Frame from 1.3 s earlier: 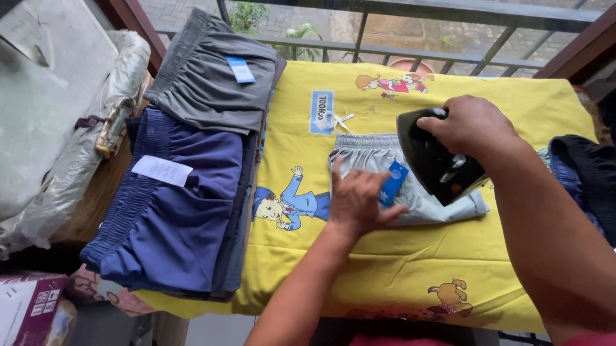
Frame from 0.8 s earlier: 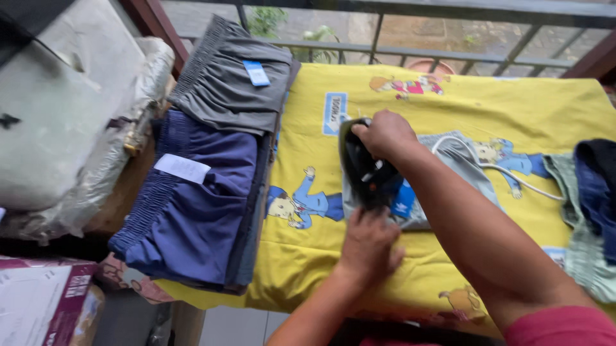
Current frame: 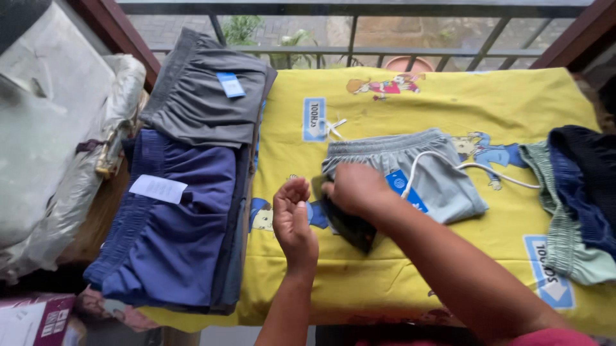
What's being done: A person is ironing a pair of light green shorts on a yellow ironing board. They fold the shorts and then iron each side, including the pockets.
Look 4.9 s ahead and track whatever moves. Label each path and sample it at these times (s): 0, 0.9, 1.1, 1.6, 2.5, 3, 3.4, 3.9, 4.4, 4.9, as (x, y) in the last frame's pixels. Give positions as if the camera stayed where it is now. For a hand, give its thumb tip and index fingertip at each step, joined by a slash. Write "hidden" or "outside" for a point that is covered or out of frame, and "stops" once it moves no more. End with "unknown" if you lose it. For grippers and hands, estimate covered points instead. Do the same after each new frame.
black clothes iron: (345, 213) (463, 206) (454, 182) (504, 178) (516, 151) (516, 151) (504, 155) (427, 161) (442, 158) (378, 155)
light grey-green shorts: (404, 181) (404, 181) (404, 181) (404, 181) (402, 136) (392, 166) (392, 172) stops
left hand: (303, 203)/(298, 183) (396, 211)/(374, 171) (397, 215)/(375, 175) (387, 198)/(363, 167) (363, 116)/(355, 101) (328, 197)/(342, 195) (399, 186)/(374, 150) (400, 194)/(372, 152) (401, 195)/(367, 155) (362, 181)/(336, 142)
right hand: (325, 187)/(345, 185) (445, 187)/(471, 186) (443, 159)/(464, 159) (494, 151)/(515, 153) (454, 106)/(456, 95) (460, 193)/(445, 193) (499, 136)/(520, 120) (420, 136)/(424, 115) (439, 133)/(448, 115) (371, 135)/(372, 116)

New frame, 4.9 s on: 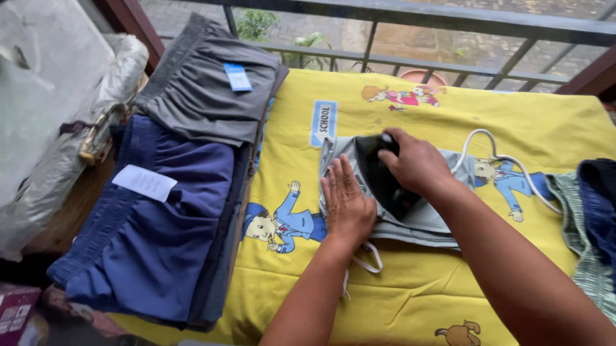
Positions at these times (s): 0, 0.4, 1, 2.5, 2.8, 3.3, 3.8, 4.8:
black clothes iron: (388, 175) (352, 163) (383, 197) (555, 183) (554, 178) (554, 178) (554, 178) hidden
light grey-green shorts: (395, 207) (395, 207) (395, 207) (395, 207) (403, 192) (411, 189) (388, 239) (193, 226)
left hand: (367, 202)/(344, 156) (313, 178)/(288, 159) (355, 178)/(345, 147) (331, 233)/(354, 208) (326, 221)/(353, 199) (336, 202)/(349, 198) (334, 234)/(327, 213) (114, 273)/(101, 271)
right hand: (383, 153)/(385, 132) (340, 148)/(338, 127) (370, 180)/(366, 159) (546, 196)/(567, 196) (488, 254)/(486, 223) (503, 175)/(479, 183) (420, 201)/(426, 187) (210, 130)/(218, 116)

